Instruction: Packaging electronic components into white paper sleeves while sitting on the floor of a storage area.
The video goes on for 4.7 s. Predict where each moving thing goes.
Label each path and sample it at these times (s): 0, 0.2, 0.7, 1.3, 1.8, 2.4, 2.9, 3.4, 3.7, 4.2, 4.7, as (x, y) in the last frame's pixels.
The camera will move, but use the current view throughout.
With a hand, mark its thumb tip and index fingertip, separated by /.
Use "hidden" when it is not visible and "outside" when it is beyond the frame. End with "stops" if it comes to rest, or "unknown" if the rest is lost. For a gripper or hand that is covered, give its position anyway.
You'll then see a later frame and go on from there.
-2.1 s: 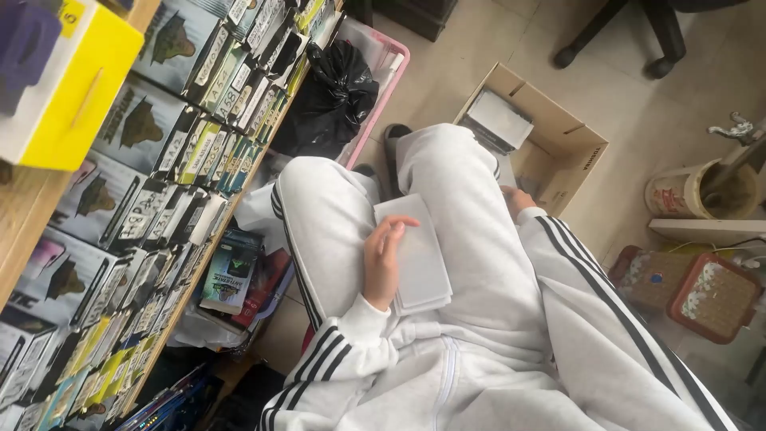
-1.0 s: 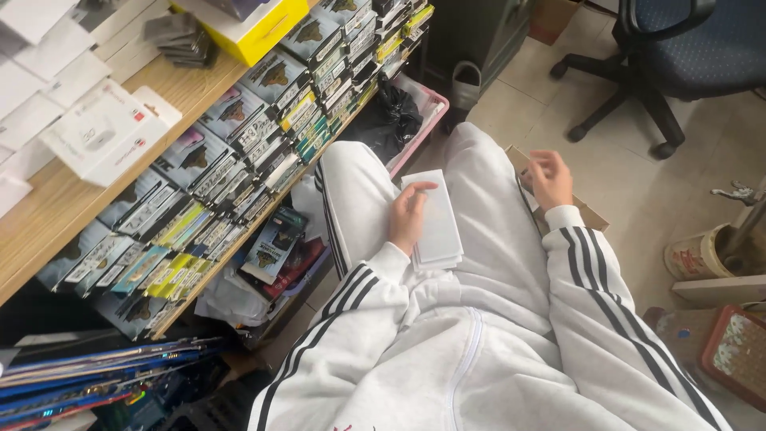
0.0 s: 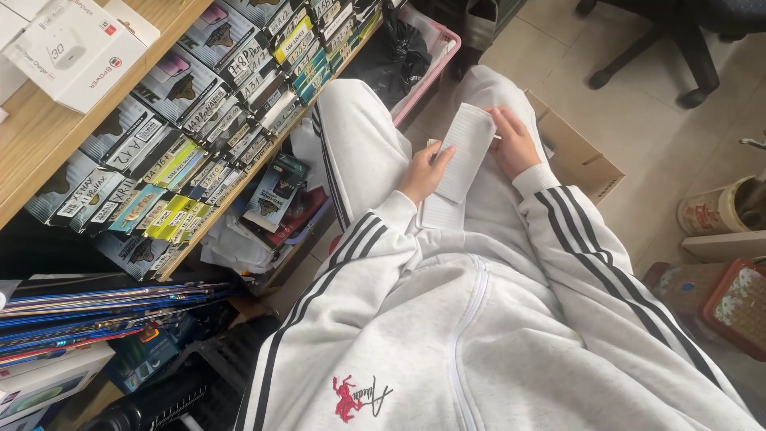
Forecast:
white paper sleeve: (463, 152) (461, 160) (464, 168) (462, 168) (456, 162) (452, 168) (451, 170) (450, 172) (453, 173) (455, 166) (450, 162)
left hand: (459, 147)/(450, 145) (463, 150)/(461, 155) (472, 155)/(451, 178) (467, 151)/(451, 176) (456, 143)/(447, 167) (455, 141)/(446, 165) (454, 141)/(444, 164) (454, 143)/(444, 164) (455, 144)/(447, 165) (449, 138)/(445, 152) (450, 142)/(450, 145)
right hand: (495, 109)/(484, 112) (483, 116)/(480, 124) (497, 108)/(494, 113) (496, 108)/(493, 99) (513, 103)/(508, 97) (482, 123)/(485, 92) (480, 120)/(475, 94) (468, 156)/(451, 137) (481, 123)/(474, 99) (471, 151)/(455, 130) (493, 110)/(497, 78)

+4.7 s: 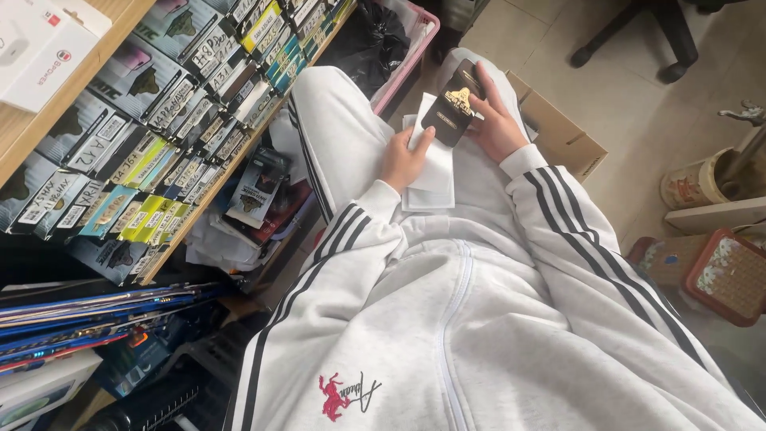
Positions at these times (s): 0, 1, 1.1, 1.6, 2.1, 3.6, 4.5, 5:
black screen protector with gold logo: (455, 103) (444, 91) (438, 87) (445, 87) (448, 100) (460, 112) (457, 110) (452, 102)
left hand: (430, 133)/(432, 137) (420, 126)/(423, 139) (418, 117)/(419, 136) (422, 120)/(422, 139) (422, 126)/(418, 147) (438, 133)/(430, 157) (435, 131)/(427, 154) (427, 126)/(423, 148)
right hand: (472, 99)/(476, 66) (465, 110)/(460, 77) (449, 126)/(439, 98) (461, 115)/(446, 97) (445, 140)/(433, 111) (462, 107)/(467, 72) (463, 107)/(472, 69) (451, 127)/(438, 105)

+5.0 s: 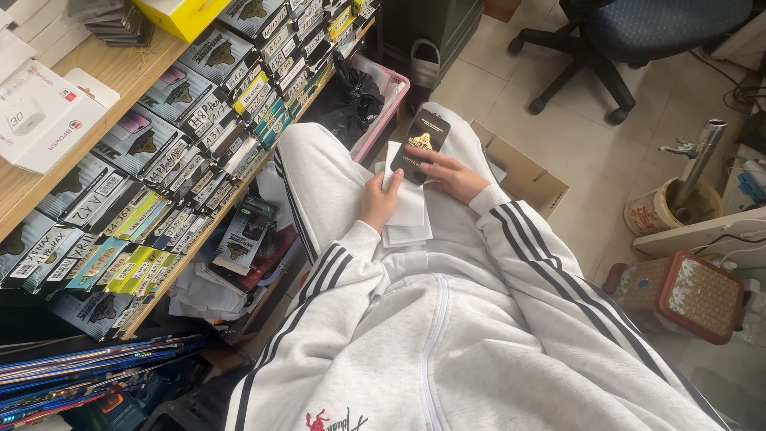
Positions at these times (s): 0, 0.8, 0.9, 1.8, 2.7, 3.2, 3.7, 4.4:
black screen protector with gold logo: (421, 145) (407, 138) (409, 137) (409, 138) (422, 145) (426, 152) stops
right hand: (422, 166)/(410, 149) (418, 183)/(402, 177) (417, 178)/(402, 174) (418, 181)/(402, 176) (418, 177)/(403, 165) (428, 151)/(431, 119) (422, 167)/(408, 152) (416, 184)/(401, 169)

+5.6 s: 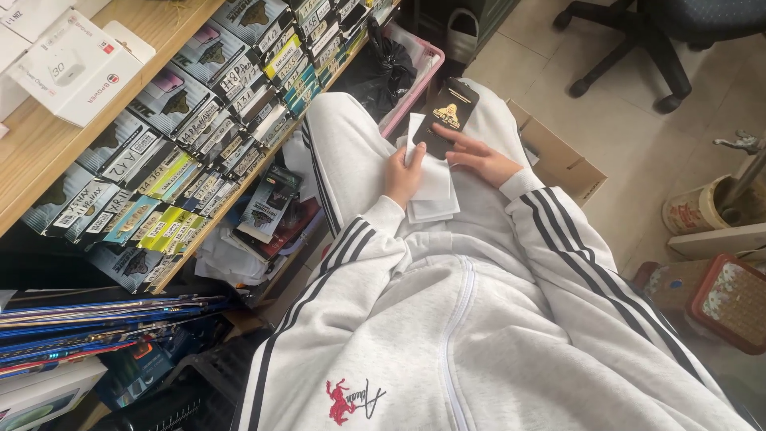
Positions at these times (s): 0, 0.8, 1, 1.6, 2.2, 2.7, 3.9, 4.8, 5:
black screen protector with gold logo: (446, 117) (441, 111) (441, 110) (450, 119) (459, 129) (460, 128) (462, 119) (474, 106) (470, 107)
left hand: (424, 139)/(424, 158) (420, 139)/(421, 157) (420, 136)/(422, 155) (426, 140)/(425, 159) (436, 144)/(431, 165) stops
right hand: (450, 156)/(439, 128) (449, 155)/(434, 134) (449, 159)/(433, 152) (453, 138)/(451, 103) (466, 117)/(478, 88) (464, 124)/(462, 98) (470, 124)/(469, 108) (484, 116)/(478, 102) (479, 120)/(474, 102)

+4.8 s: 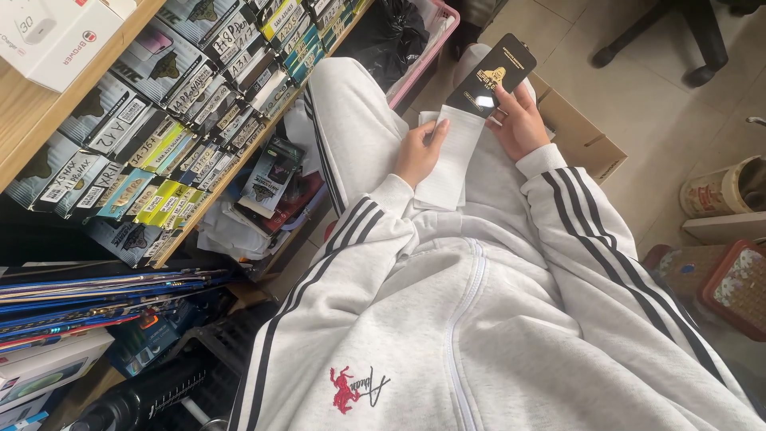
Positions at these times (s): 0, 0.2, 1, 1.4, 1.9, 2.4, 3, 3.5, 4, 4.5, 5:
white paper sleeve: (450, 157) (449, 156) (449, 149) (459, 137) (459, 129) (564, 132) (516, 137) (530, 130) stops
black screen protector with gold logo: (491, 79) (486, 81) (456, 104) hidden hidden hidden hidden hidden hidden hidden hidden
white paper sleeve: hidden hidden hidden hidden hidden (446, 163) (449, 159) (454, 172) (441, 167) (430, 178) (422, 170)
stack of white paper sleeves: (431, 199) (431, 199) (431, 199) (431, 199) (431, 199) (457, 146) (458, 141) (463, 148) (448, 158) (433, 185) (409, 191)
left hand: (446, 124)/(445, 145) (447, 125)/(447, 144) (445, 120)/(448, 124) (447, 125)/(449, 141) (445, 125)/(448, 133) (450, 135)/(461, 143) (453, 137)/(462, 146) (454, 146)/(468, 148) (440, 140)/(454, 138) (427, 157)/(440, 142) (431, 150)/(425, 129)
right hand: (501, 91)/(495, 75) (495, 95)/(490, 75) (469, 110)/(465, 92) (482, 103)/(478, 100) (475, 113)/(466, 98) (589, 133)/(579, 136) (519, 153)/(533, 168) (562, 112)/(562, 118) (605, 256)/(605, 294) (455, 89)/(477, 100) (443, 129)/(444, 116)

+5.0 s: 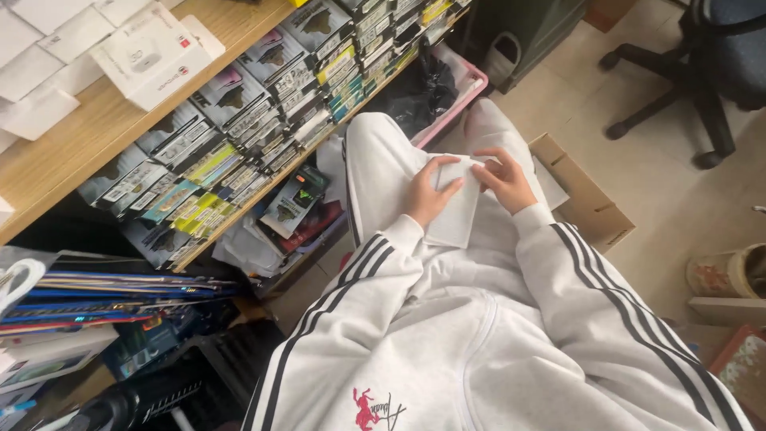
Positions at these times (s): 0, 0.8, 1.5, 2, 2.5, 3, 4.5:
white paper sleeve: (451, 200) (469, 185) (460, 173) (466, 192) (461, 179) (463, 186) (457, 187)
black screen protector with gold logo: hidden (495, 143) (533, 134) (494, 149) (481, 137) (489, 144) (480, 145)
stack of white paper sleeves: (446, 213) (458, 224) stops
left hand: (462, 183)/(459, 163) (474, 178)/(467, 180) (455, 165)/(450, 175) (467, 173)/(469, 178) (457, 159)/(461, 169) (462, 166)/(461, 179) (454, 160)/(456, 169)
right hand: (475, 165)/(476, 154) (503, 144)/(499, 146) (555, 133)/(542, 134) (512, 142)/(542, 116) (480, 165)/(463, 154) (479, 176)/(469, 146) (483, 152)/(478, 132)

